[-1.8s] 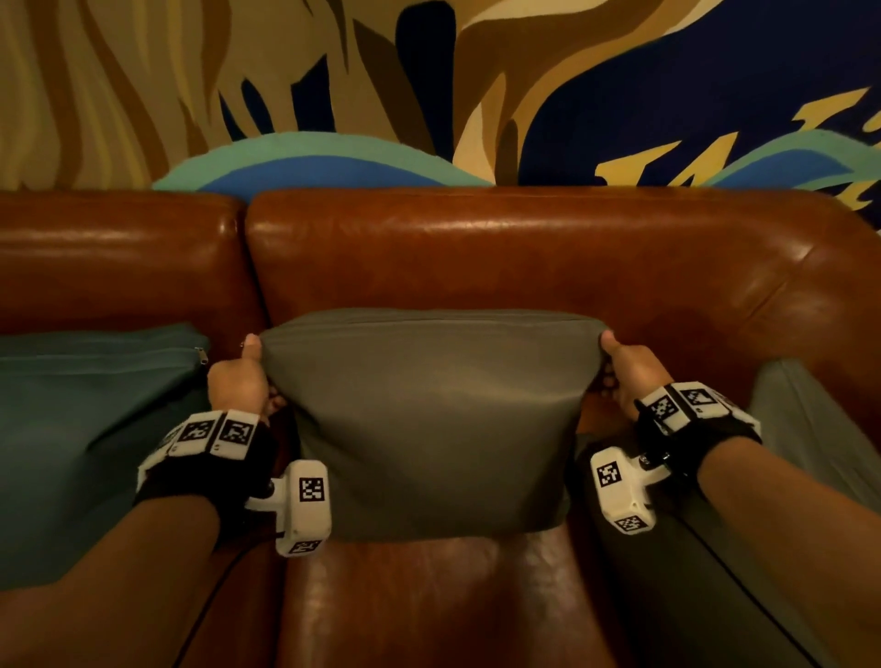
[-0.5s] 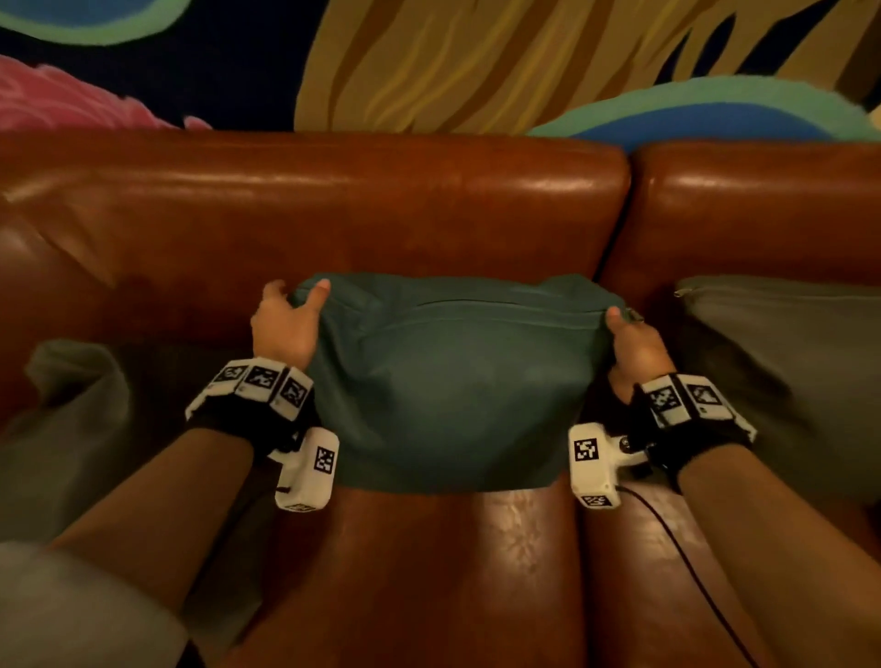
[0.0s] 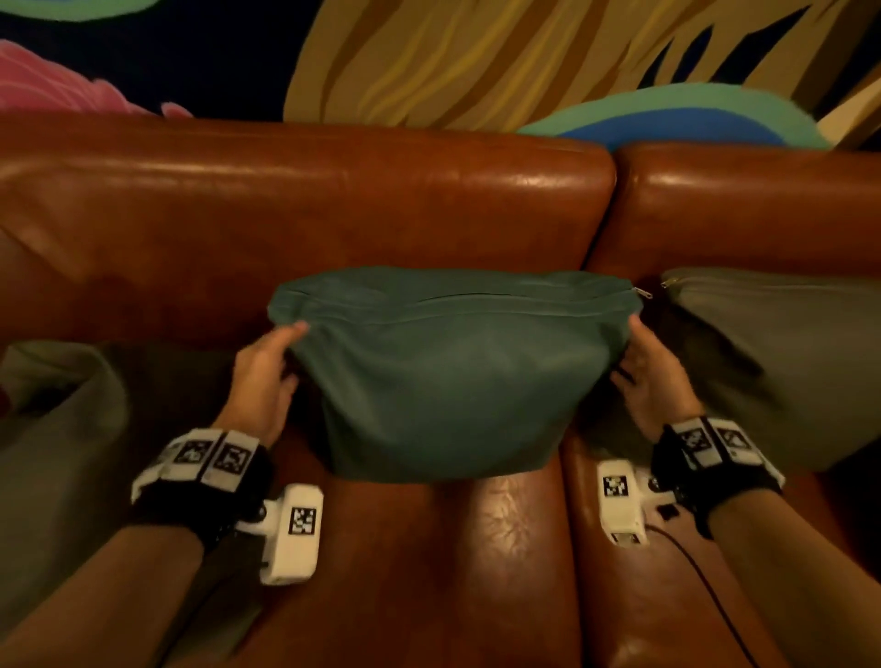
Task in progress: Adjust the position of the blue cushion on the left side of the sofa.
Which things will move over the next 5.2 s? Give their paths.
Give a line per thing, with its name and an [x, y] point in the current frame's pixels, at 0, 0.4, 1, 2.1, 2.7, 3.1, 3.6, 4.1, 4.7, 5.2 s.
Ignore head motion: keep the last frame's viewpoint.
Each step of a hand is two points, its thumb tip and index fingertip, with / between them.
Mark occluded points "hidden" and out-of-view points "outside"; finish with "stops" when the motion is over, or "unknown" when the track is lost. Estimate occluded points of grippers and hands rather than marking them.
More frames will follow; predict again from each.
teal-blue cushion: [452, 372] [454, 388] [453, 382] [451, 383] [457, 408] [454, 395] [459, 401] [470, 381] [451, 365] [440, 363]
left hand: [310, 327]/[311, 317] [307, 305]/[279, 316] [394, 358]/[387, 316] [387, 387]/[377, 340] [292, 301]/[285, 317] [315, 313]/[293, 312] [287, 356]/[270, 364] [245, 325]/[238, 336] [273, 310]/[275, 331] [271, 322]/[282, 348]
right hand: [618, 320]/[604, 316] [606, 307]/[604, 313] [541, 351]/[547, 315] [540, 359]/[553, 321] [614, 299]/[619, 310] [617, 311]/[652, 288] [541, 348]/[538, 319] [634, 300]/[676, 293] [623, 321]/[615, 327] [602, 313]/[600, 309]

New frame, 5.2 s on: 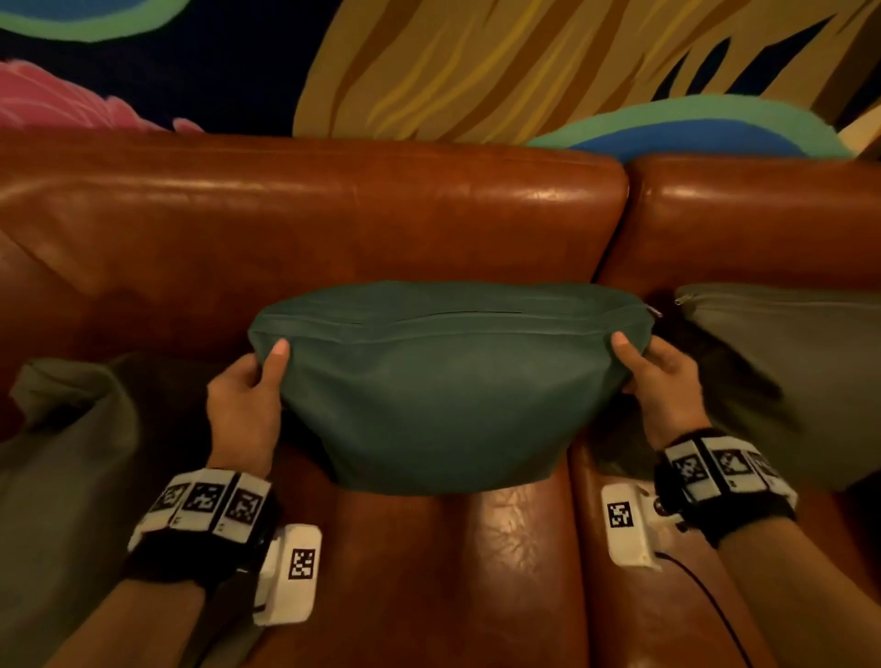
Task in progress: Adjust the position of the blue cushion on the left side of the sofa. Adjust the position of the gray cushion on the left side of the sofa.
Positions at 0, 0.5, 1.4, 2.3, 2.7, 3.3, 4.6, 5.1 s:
teal-blue cushion: [449, 383] [456, 388] [452, 390] [459, 393] [461, 392] [496, 376] stops
gray zippered cushion: [83, 482] [83, 482] [83, 482] [83, 482] [83, 482] [83, 482] [19, 587] [24, 604]
left hand: [280, 341]/[290, 367] [296, 354]/[305, 360] [300, 367]/[285, 362] [300, 350]/[273, 341] [294, 304]/[297, 322] outside outside outside
right hand: [614, 332]/[611, 328] [612, 356]/[619, 374] [611, 359]/[612, 366] [621, 364]/[601, 378] [641, 321]/[629, 337] [248, 355]/[244, 340] [107, 350]/[154, 330] [86, 351]/[119, 314]

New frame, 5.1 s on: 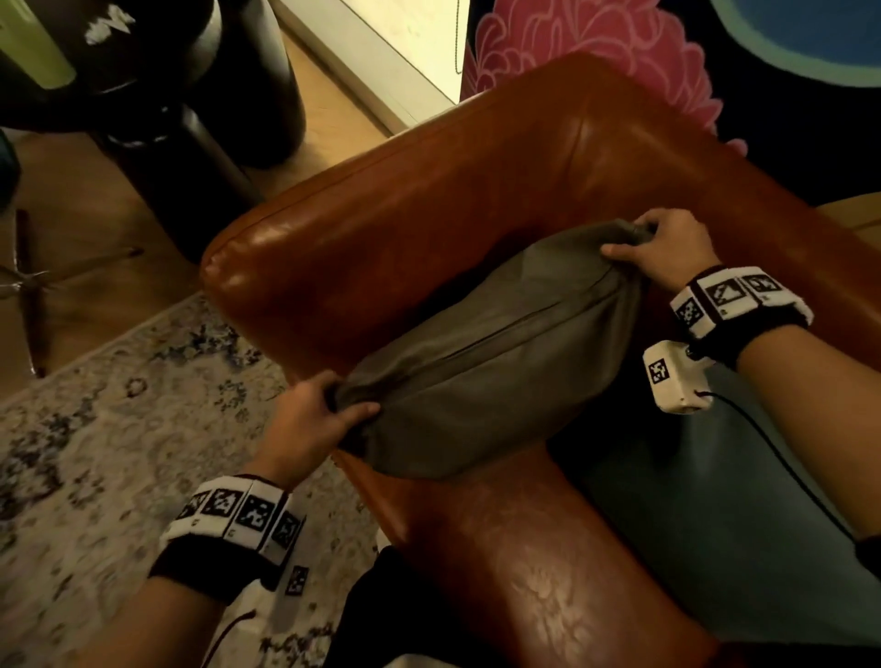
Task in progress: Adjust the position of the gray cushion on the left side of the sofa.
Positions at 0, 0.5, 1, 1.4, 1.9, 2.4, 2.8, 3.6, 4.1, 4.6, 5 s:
gray zippered cushion: [498, 355] [486, 341] [461, 347] [466, 343] [469, 346] [451, 326] [457, 335] [441, 322] [436, 314] [440, 333] [441, 305]
left hand: [379, 402]/[362, 392] [328, 395]/[327, 369] [313, 326]/[317, 330] [309, 351]/[314, 342] [301, 341]/[290, 336] [294, 365]/[296, 364] [291, 372]/[298, 364] [295, 347]/[302, 340] [501, 346]/[495, 303] [423, 363]/[411, 319] [427, 317]/[421, 287]
right hand: [604, 249]/[628, 241] [614, 241]/[625, 244] [583, 269]/[586, 251] [578, 221]/[591, 226] [597, 221]/[590, 234] [562, 219]/[605, 232] [581, 229]/[574, 238] [506, 274]/[501, 240] [515, 272]/[520, 235] [474, 308]/[474, 265] [469, 270]/[469, 233]

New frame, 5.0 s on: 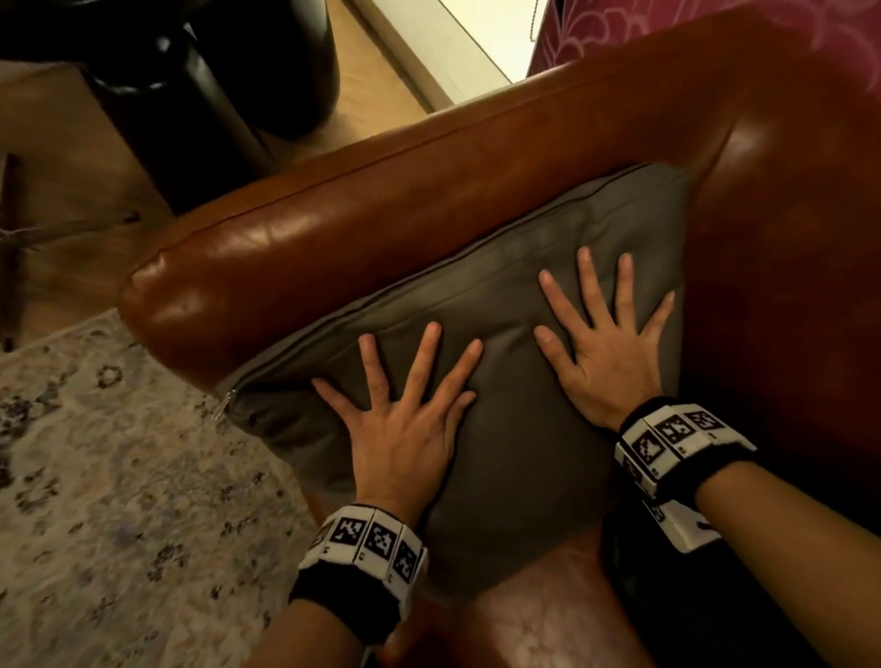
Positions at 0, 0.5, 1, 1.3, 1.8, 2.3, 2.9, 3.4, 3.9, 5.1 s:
gray zippered cushion: [489, 372] [492, 397] [490, 400] [498, 398] [480, 405] [469, 389] [473, 389] [490, 424] [500, 452] [511, 486]
left hand: [467, 393]/[463, 343] [539, 436]/[510, 369] [473, 437]/[423, 361] [481, 427]/[429, 348] [564, 509]/[580, 442] [548, 481]/[551, 414] [515, 473]/[507, 404] [302, 418]/[240, 386] [270, 491]/[246, 453] [255, 494]/[204, 495]
right hand: [541, 329]/[548, 272] [563, 374]/[539, 319] [528, 454]/[529, 389] [625, 376]/[661, 341] [628, 418]/[665, 374] [696, 346]/[726, 300] [586, 307]/[594, 264] [664, 219]/[708, 206] [741, 216]/[737, 246] [717, 270]/[777, 225]

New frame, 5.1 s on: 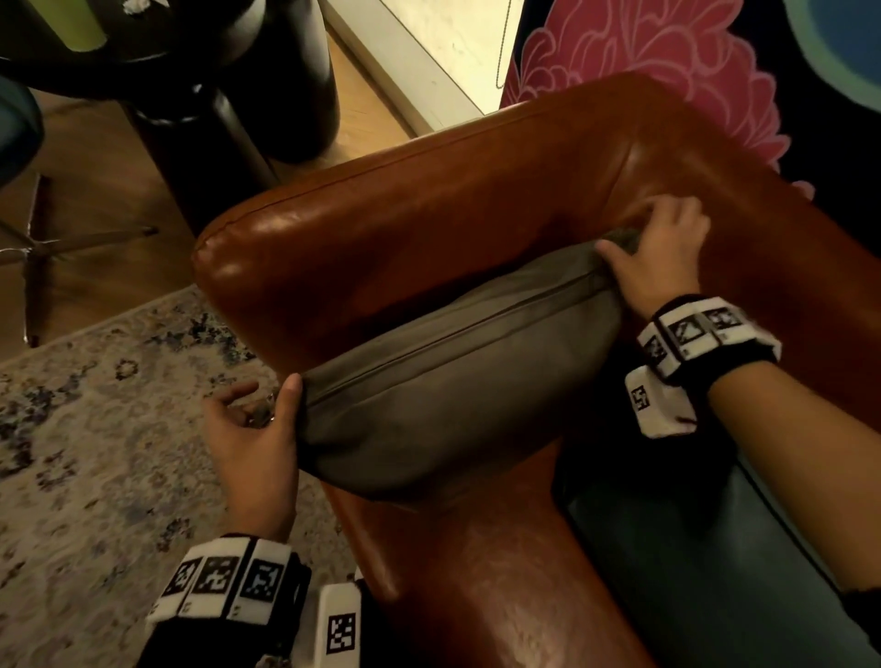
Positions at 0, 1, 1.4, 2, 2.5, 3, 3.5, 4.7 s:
left hand: [291, 371]/[257, 375] [279, 390]/[288, 410] [289, 404]/[271, 405] [272, 392]/[292, 412] [267, 373]/[284, 417] [257, 375]/[272, 411] [210, 384]/[268, 389] [310, 429]/[301, 415]
right hand: [599, 240]/[637, 211] [599, 249]/[627, 232] [621, 238]/[621, 263] [630, 252]/[632, 260] [631, 223]/[638, 248] [623, 235]/[628, 252] [645, 238]/[647, 272] [647, 303]/[640, 319]

